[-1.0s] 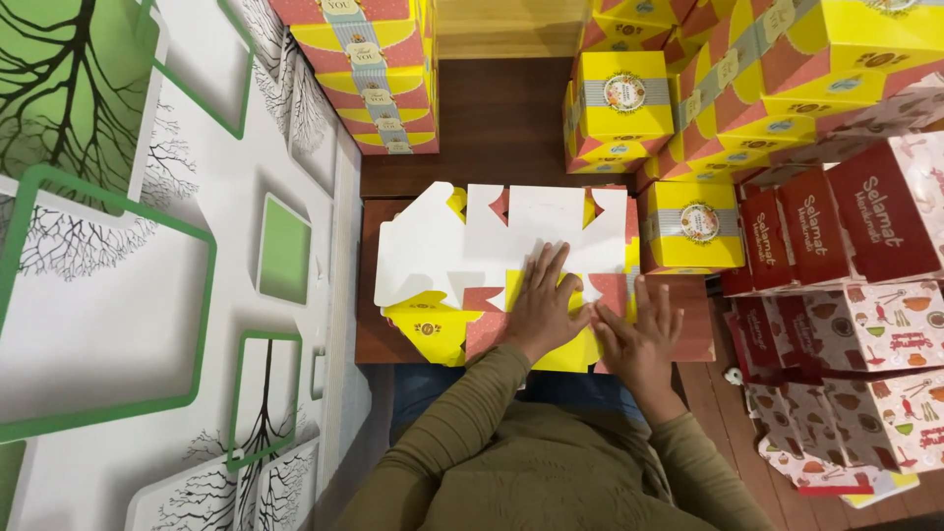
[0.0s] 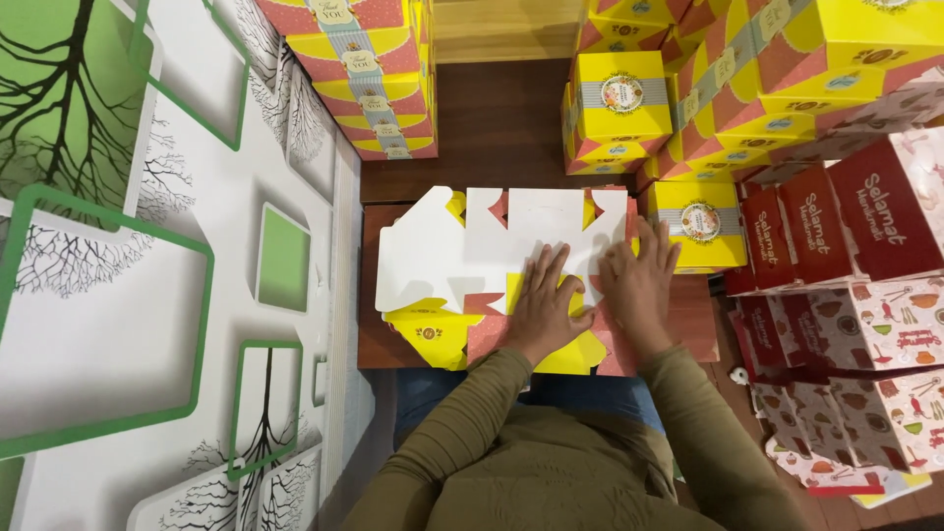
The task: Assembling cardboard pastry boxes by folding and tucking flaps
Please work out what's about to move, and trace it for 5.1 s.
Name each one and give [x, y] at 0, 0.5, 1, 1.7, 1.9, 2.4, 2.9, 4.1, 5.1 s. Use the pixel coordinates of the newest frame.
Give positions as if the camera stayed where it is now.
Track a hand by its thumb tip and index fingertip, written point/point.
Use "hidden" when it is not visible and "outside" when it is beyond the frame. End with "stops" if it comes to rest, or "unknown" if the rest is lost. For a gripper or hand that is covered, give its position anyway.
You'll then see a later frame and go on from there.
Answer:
left hand: [589, 310]/[578, 290] [592, 308]/[592, 284] [590, 309]/[591, 281] [590, 311]/[584, 259] [590, 310]/[585, 261] [591, 308]/[592, 269] [591, 307]/[593, 271] [588, 307]/[576, 249] [593, 310]/[572, 258]
right hand: [603, 261]/[612, 252] [610, 231]/[635, 177] [617, 255]/[620, 232] [590, 272]/[595, 246] [593, 264]/[590, 240] [608, 270]/[606, 251] [596, 239]/[604, 228] [567, 258]/[567, 242] [556, 235]/[554, 230]

